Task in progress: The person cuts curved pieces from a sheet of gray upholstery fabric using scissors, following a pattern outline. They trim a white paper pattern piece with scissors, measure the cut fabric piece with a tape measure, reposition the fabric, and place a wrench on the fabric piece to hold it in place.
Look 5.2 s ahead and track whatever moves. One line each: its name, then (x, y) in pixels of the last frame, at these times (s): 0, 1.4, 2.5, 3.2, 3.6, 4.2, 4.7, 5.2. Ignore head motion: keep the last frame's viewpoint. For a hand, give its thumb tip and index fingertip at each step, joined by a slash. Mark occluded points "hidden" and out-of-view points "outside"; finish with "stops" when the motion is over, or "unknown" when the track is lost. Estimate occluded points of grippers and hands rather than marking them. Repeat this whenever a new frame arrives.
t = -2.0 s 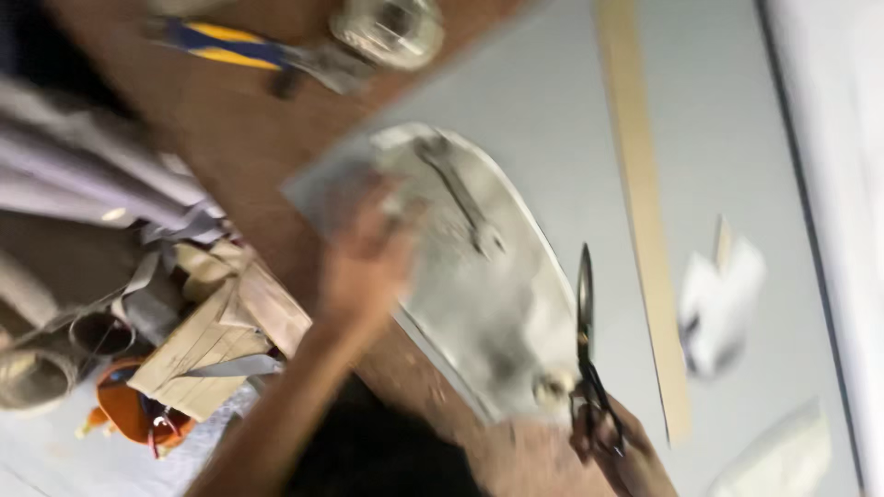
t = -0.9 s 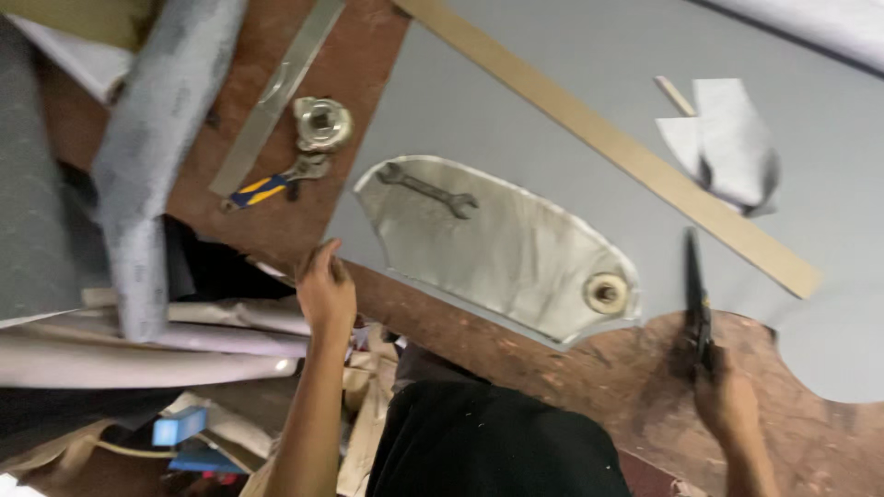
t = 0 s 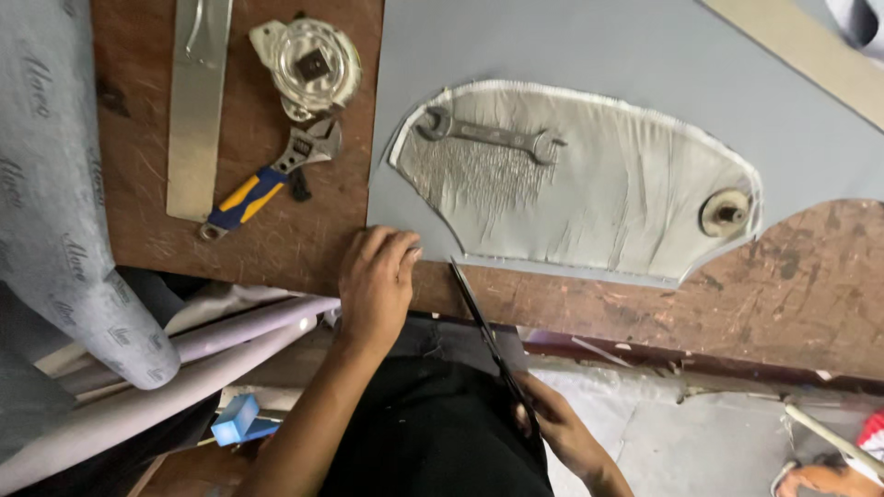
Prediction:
black tailor scissors: (495, 352) (492, 327) (479, 274) (463, 252) (470, 261) (663, 281) (879, 229) outside
open-ended steel wrench: (490, 135) (490, 135) (490, 135) (490, 135) (490, 135) (490, 135) (511, 140) (595, 26)
left hand: (416, 254)/(413, 238) (418, 254)/(411, 232) (413, 251)/(394, 223) (412, 250)/(393, 223) (381, 261)/(380, 245) (320, 308)/(324, 271) (488, 155)/(484, 121) (542, 47)/(546, 20)
right hand: (517, 411)/(506, 380) (513, 381)/(503, 357) (520, 334)/(508, 312) (510, 311)/(499, 297) (510, 312)/(493, 292) (655, 338)/(630, 313) (798, 273)/(822, 257) (697, 237)/(704, 212)

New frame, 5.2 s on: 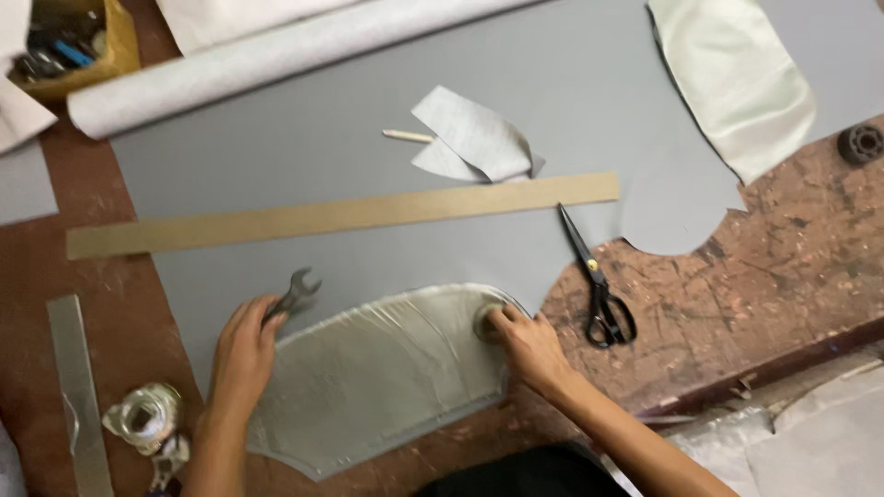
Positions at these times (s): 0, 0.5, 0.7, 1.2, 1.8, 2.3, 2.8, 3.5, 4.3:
open-ended steel wrench: (287, 300) (255, 260) stops
round metal weight: (489, 322) (519, 240) stops
wrinkled silvery pattern piece: (380, 376) (380, 376) (376, 371) (378, 187) (374, 204) stops
curved gray fabric piece with white backing: hidden hidden hidden (375, 368) (388, 411) (457, 382) (455, 387) (459, 387) (444, 367)
left hand: (276, 319)/(275, 301) (331, 302)/(326, 286) (338, 337)/(332, 329) (266, 215)/(252, 186) (268, 451)/(249, 462) (458, 375)/(433, 341) (431, 420)/(391, 392) (432, 429)/(408, 402) (408, 439)/(399, 418)
right hand: (504, 339)/(492, 321) (525, 265)/(525, 251) (493, 321)/(498, 306) (516, 186)/(526, 166) (520, 346)/(534, 346) (533, 333)/(528, 328) (516, 353)/(518, 327) (526, 331)/(530, 325) (525, 325)/(514, 296)

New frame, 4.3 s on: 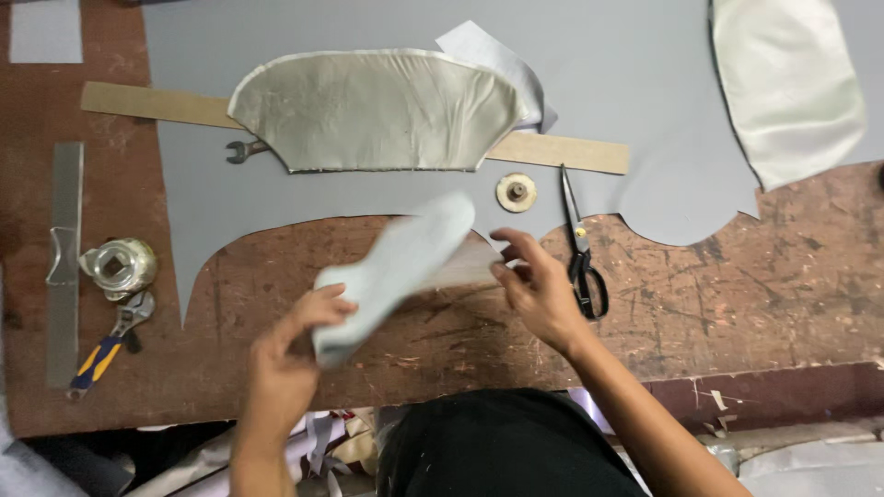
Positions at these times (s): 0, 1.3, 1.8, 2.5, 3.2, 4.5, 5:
curved gray fabric piece with white backing: (398, 273) (364, 325) (360, 329) (358, 325) stops
left hand: (354, 348)/(349, 325) (344, 353)/(294, 345) (315, 358)/(280, 347) (406, 349)/(380, 312) (417, 356)/(386, 317) (410, 322)/(369, 294) (411, 321)/(370, 294)
right hand: (499, 273)/(495, 243) (443, 306)/(447, 276) (439, 290)/(439, 282) (434, 289)/(436, 278) (441, 292)/(442, 284) (440, 299)/(438, 286) (444, 300)/(440, 283)

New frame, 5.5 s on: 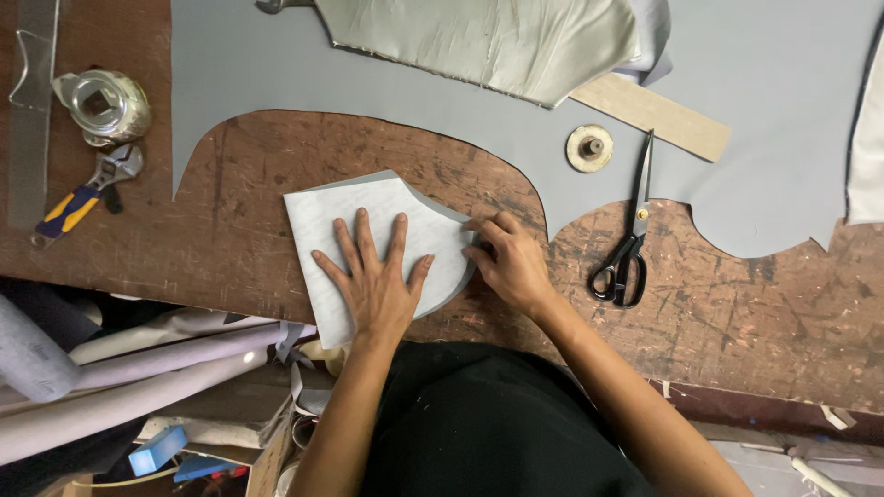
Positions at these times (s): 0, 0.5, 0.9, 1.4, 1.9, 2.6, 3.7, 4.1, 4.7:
black tailor scissors: (635, 228) (635, 228) (635, 228) (635, 228) (635, 228) (635, 228) (633, 236) (523, 345) (545, 303)
left hand: (432, 261)/(404, 219) (434, 261)/(402, 221) (436, 263)/(404, 222) (434, 262)/(404, 221) (435, 262)/(402, 220) (434, 264)/(411, 222) (393, 287)/(436, 248) (394, 276)/(438, 261) (350, 211)/(356, 191)
right hand: (468, 252)/(467, 227) (468, 239)/(467, 227) (474, 231)/(474, 227) (514, 229)/(512, 219) (467, 242)/(474, 228) (596, 255)/(606, 233) (614, 290)/(633, 280) (500, 382)/(491, 375) (486, 323)/(502, 317)

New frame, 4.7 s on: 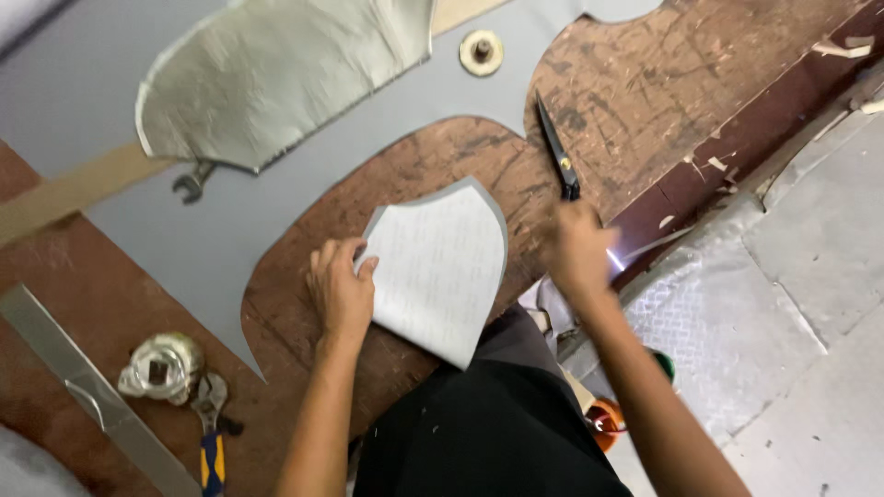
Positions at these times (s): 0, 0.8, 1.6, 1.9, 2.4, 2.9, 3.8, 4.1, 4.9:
black tailor scissors: (565, 173) (567, 176) (567, 176) (567, 176) (563, 186) (510, 369) (507, 390) (503, 362) (504, 356)
curved gray fabric piece with white backing: (435, 269) (430, 269) (421, 272) (426, 272) (422, 269) (423, 269) (436, 251) stops
left hand: (376, 262)/(365, 246) (373, 261)/(364, 249) (476, 262)/(473, 228) (481, 265)/(475, 228) (483, 272)/(483, 234) (489, 280)/(491, 236) (494, 253)/(487, 210) stops
right hand: (543, 235)/(548, 220) (493, 228)/(500, 219) (493, 229)/(499, 224) (565, 208)/(591, 182) (565, 243)/(585, 227) (505, 414)/(494, 409) (510, 429)/(495, 411) (502, 406)/(490, 389) (500, 410)/(490, 391)

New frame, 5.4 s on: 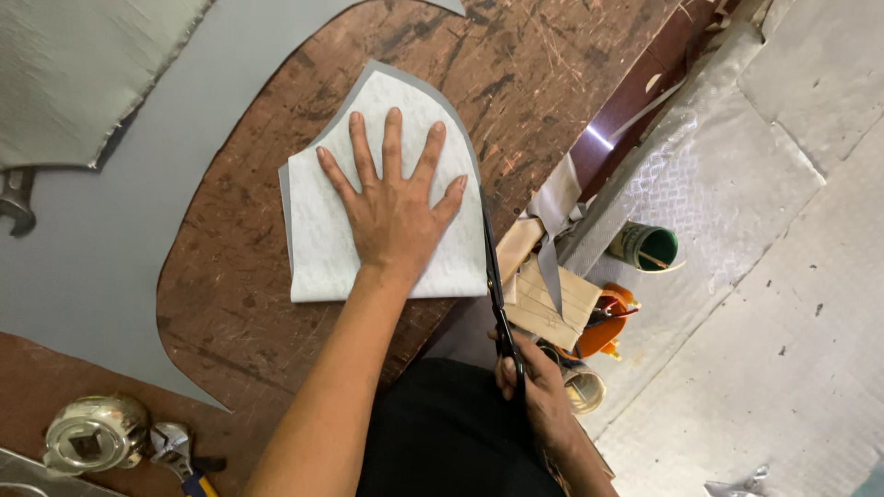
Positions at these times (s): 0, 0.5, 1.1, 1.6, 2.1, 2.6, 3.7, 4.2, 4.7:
black tailor scissors: (497, 298) (500, 279) (505, 262) (511, 247) (520, 222) (518, 195) (511, 155) (500, 139) (491, 125)
curved gray fabric piece with white backing: (384, 193) (384, 193) (384, 194) (381, 195) (379, 200) (376, 203) (365, 207) stops
left hand: (463, 181)/(441, 126) (462, 176)/(440, 127) (462, 178)/(442, 125) (465, 178)/(440, 123) (466, 182)/(439, 127) (464, 180)/(435, 124) (458, 191)/(434, 128) stops
right hand: (504, 357)/(491, 334) (508, 339)/(494, 321) (518, 322)/(504, 304) (530, 302)/(515, 282) (550, 273)/(527, 257) (554, 250)/(533, 242) (566, 208)/(546, 201) (557, 192)/(537, 182) (552, 173)/(531, 161)

